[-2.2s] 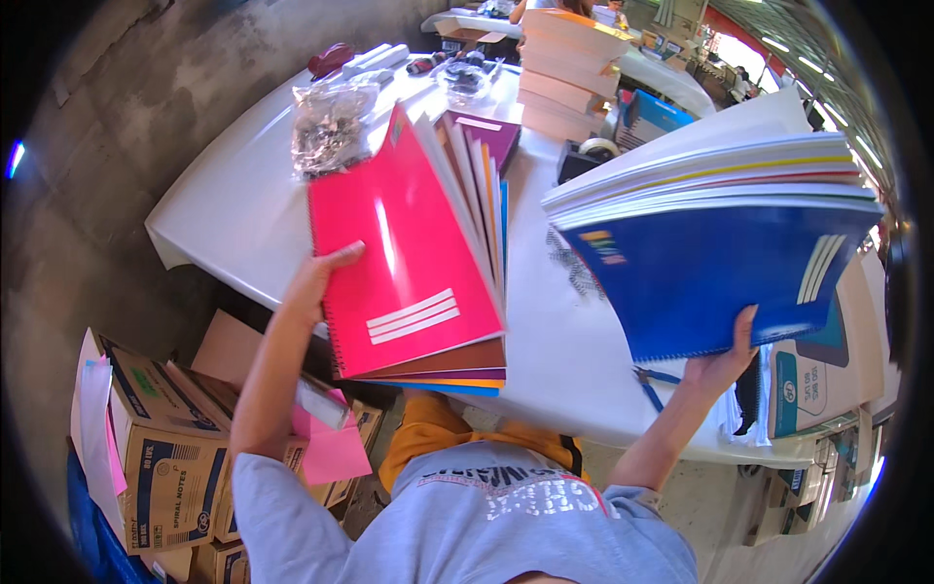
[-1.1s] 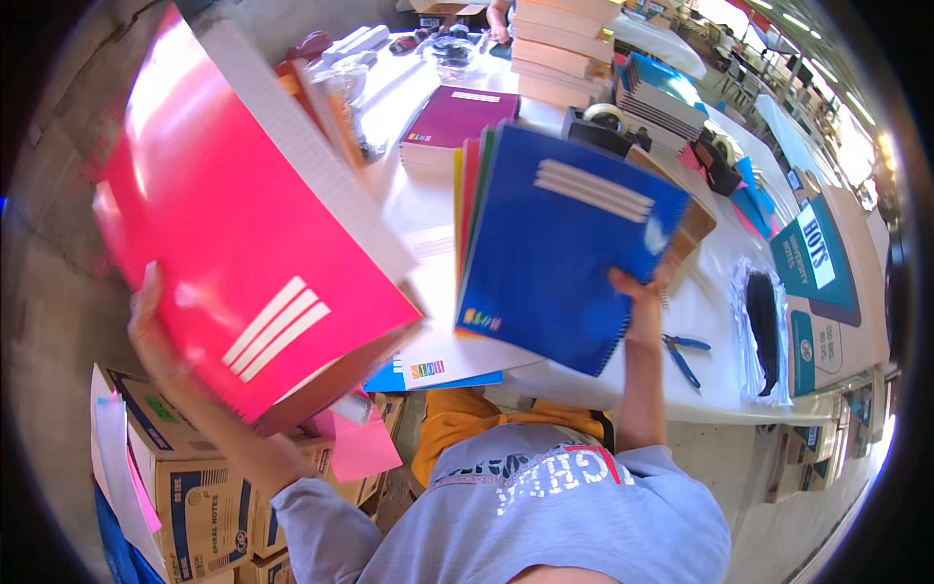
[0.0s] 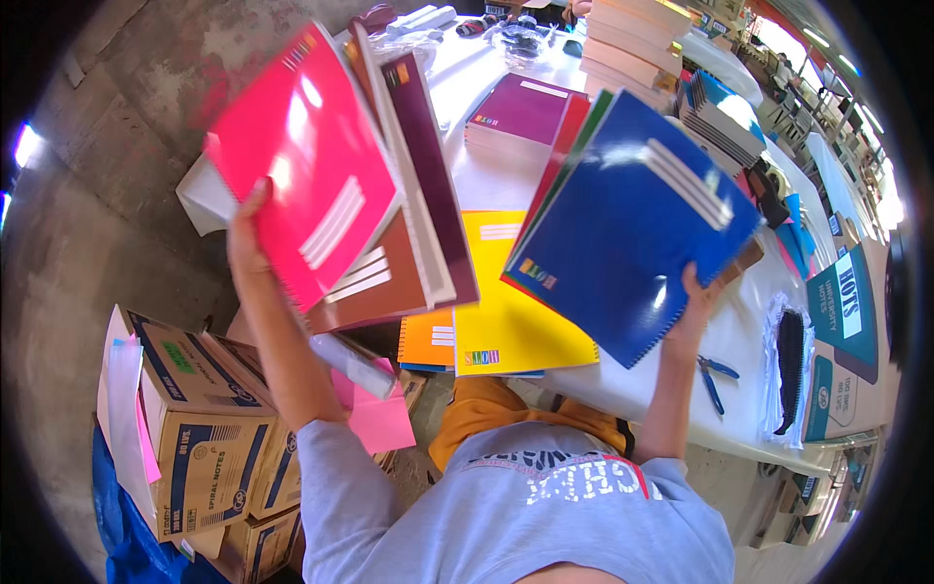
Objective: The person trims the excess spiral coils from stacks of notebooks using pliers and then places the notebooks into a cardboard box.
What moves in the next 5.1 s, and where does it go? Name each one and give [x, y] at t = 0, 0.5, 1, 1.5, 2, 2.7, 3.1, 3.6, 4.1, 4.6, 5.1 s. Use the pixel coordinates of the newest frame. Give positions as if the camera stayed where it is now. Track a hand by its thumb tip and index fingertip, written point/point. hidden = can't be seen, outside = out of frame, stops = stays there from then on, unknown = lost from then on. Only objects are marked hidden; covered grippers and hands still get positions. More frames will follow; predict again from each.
bunch of spiral notebooks with pink cover: [309, 172] [355, 187] [278, 224] [469, 287] [469, 287] hidden hidden hidden hidden hidden hidden
bunch of spiral notebooks with blue cover: [630, 226] [690, 230] [555, 268] [634, 217] [552, 259] hidden hidden hidden hidden hidden hidden
stack of spiral notebooks with purple cover: hidden hidden hidden hidden hidden [519, 292] [501, 291] [504, 239] [451, 207] [461, 190] [460, 224]
left hand: [262, 181]/[272, 175] [302, 188]/[308, 178] [237, 224]/[224, 208] [430, 268]/[372, 235] [349, 300]/[349, 295] [408, 140]/[373, 82] [400, 247]/[429, 246] [407, 251]/[358, 191] [409, 249]/[380, 217] [383, 237]/[382, 207] [422, 243]/[418, 214]
right hand: [685, 263]/[689, 241] [754, 284]/[735, 248] [616, 256]/[615, 243] [700, 237]/[703, 222] [574, 182]/[533, 146] [561, 236]/[583, 207] [558, 269]/[572, 245] [550, 239]/[561, 198] [505, 231]/[545, 160] [522, 211]/[557, 164] [525, 250]/[550, 213]

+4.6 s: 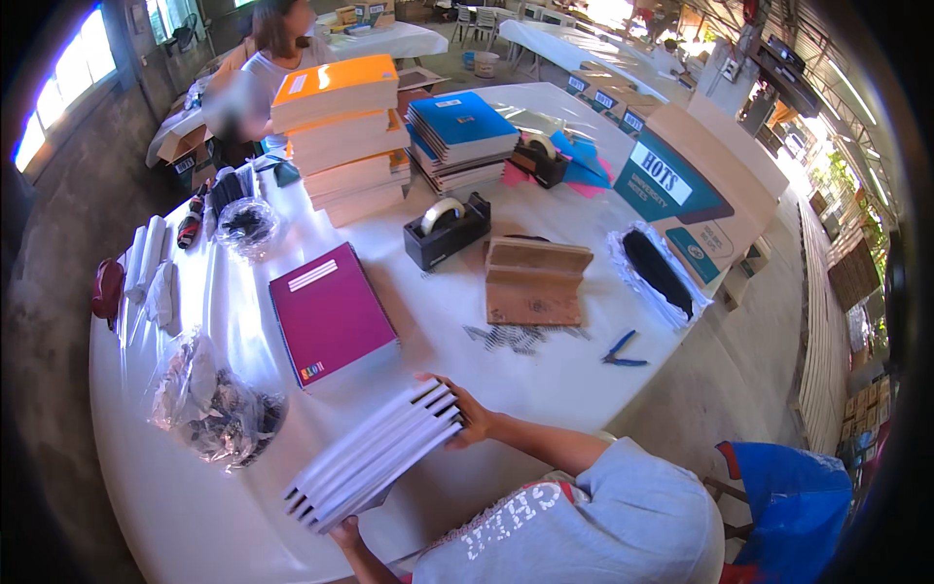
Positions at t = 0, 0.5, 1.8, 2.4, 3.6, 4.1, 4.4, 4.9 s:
stack of spiral notebooks with purple cover: [374, 456] [394, 468] [320, 300] stops
left hand: [350, 513]/[318, 493] [378, 493]/[344, 472] [336, 329]/[353, 333] [357, 368]/[372, 356] [507, 339]/[490, 319] [516, 337]/[504, 333] [499, 347]/[492, 340] [168, 408]/[147, 398]
right hand: [447, 452]/[414, 375] [454, 445]/[431, 392] [328, 273]/[318, 274] [361, 279]/[350, 235] [528, 338]/[537, 306] [506, 360]/[515, 332] [496, 359]/[500, 337] [495, 353]/[492, 343]

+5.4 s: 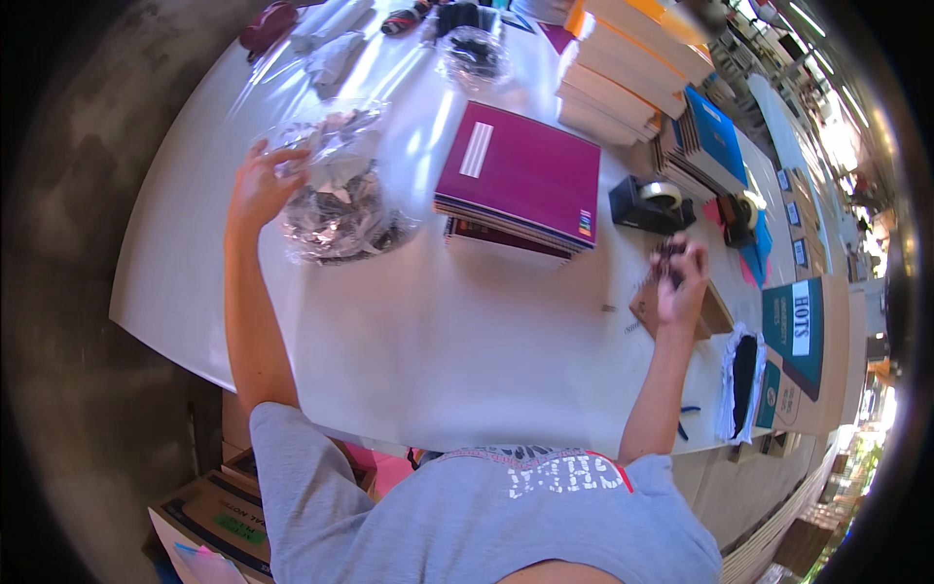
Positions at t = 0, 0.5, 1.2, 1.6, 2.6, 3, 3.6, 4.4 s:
bunch of black coil clippings: [670, 263] [311, 149] hidden hidden hidden hidden hidden hidden
clear plastic bag of scraps: [340, 193] [342, 207] [339, 225] [351, 213] [352, 223] [360, 241] stops
left hand: [305, 177]/[299, 155] [310, 222]/[317, 212] [296, 286]/[281, 277] [329, 259]/[307, 228] [361, 272]/[366, 266] [393, 256]/[379, 233] [668, 358]/[681, 332] [826, 436]/[841, 420]
right hand: [671, 259]/[685, 252] [302, 139]/[296, 133] [585, 224]/[561, 205] [605, 238]/[612, 226] [415, 179]/[400, 157] [575, 317]/[569, 303] [682, 449]/[685, 438] [801, 430]/[812, 418]

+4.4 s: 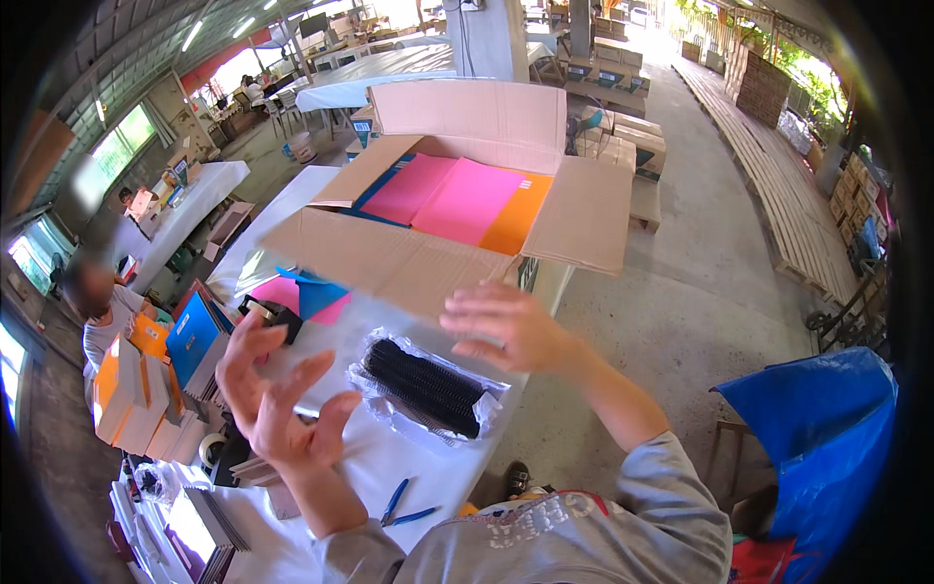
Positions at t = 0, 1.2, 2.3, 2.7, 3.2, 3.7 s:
pink paper sheet: [467, 201] [419, 124] hidden hidden hidden hidden
left hand: [381, 387]/[337, 344] [375, 142]/[371, 144] unknown
right hand: [465, 341]/[454, 302] [498, 294]/[470, 270] [270, 579]/outside outside [254, 565]/[233, 558] [456, 260]/[433, 250]

